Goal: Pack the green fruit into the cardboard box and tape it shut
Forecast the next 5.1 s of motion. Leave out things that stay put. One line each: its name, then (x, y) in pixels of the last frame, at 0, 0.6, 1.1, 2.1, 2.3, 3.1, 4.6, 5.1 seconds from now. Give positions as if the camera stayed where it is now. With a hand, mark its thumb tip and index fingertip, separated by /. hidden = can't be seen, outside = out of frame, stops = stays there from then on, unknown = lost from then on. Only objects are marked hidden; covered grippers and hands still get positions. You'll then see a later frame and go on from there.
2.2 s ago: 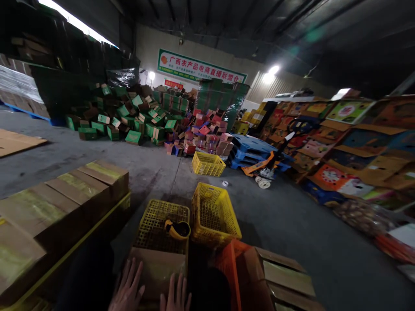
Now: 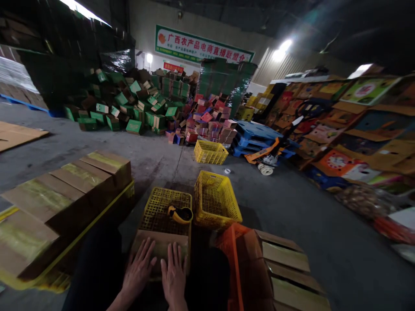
left hand: (151, 258)/(155, 242) (153, 255)/(162, 239) (149, 246)/(147, 232) (158, 265)/(162, 248) (149, 266)/(149, 247) (156, 263)/(159, 247) (147, 251)/(144, 235) unknown
right hand: (162, 258)/(169, 243) (158, 249)/(164, 236) (173, 254)/(181, 240) (161, 269)/(164, 252) (170, 270)/(178, 254) (160, 268)/(162, 251) (178, 253)/(187, 242) (184, 245)/(184, 243)

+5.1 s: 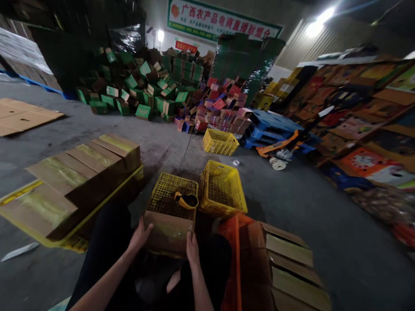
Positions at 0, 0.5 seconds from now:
taped brown cardboard box: (167, 233) (161, 215)
right hand: (190, 230)/(190, 228) (188, 216)/(190, 212)

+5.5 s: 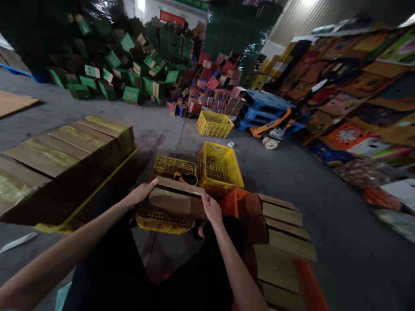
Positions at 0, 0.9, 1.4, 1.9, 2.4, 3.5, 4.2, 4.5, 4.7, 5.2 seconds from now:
left hand: (159, 179)/(157, 190) (156, 181)/(155, 191) (160, 196)/(157, 189) (168, 204)/(169, 202) (151, 193)/(152, 192) (158, 191)/(162, 176) (159, 192)/(162, 176) (156, 193)/(161, 178) (157, 192)/(162, 186) (163, 196)/(164, 195)
right hand: (204, 192)/(200, 197) (202, 190)/(198, 194) (188, 210)/(187, 197) (185, 222)/(182, 206) (184, 221)/(182, 205) (197, 200)/(200, 196) (187, 220)/(199, 194) (189, 216)/(199, 193) (190, 203)/(194, 191) (185, 196)/(185, 189)

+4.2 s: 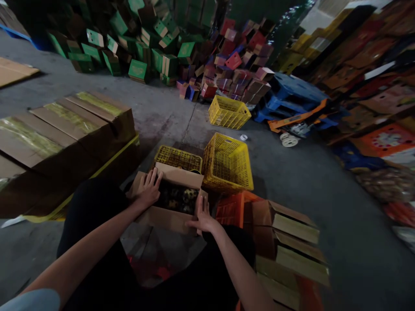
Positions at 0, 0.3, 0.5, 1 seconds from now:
left hand: (156, 190)/(161, 173) (153, 191)/(160, 174) (153, 192)/(161, 184) (161, 195)/(162, 193)
right hand: (185, 225)/(201, 196) (187, 222)/(202, 196) (190, 208)/(196, 194) (186, 198)/(186, 189)

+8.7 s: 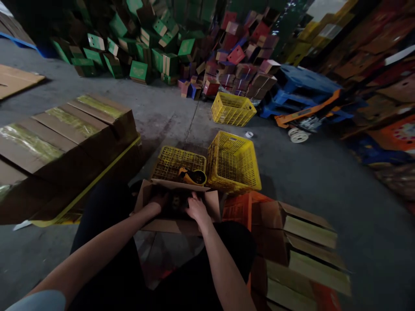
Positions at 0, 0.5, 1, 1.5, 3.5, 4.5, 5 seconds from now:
right hand: (188, 209)/(187, 204) (192, 203)/(191, 201) (173, 210)/(172, 196) (177, 204)/(175, 199) (191, 208)/(188, 204) (195, 207)/(191, 203) (196, 207)/(192, 206)

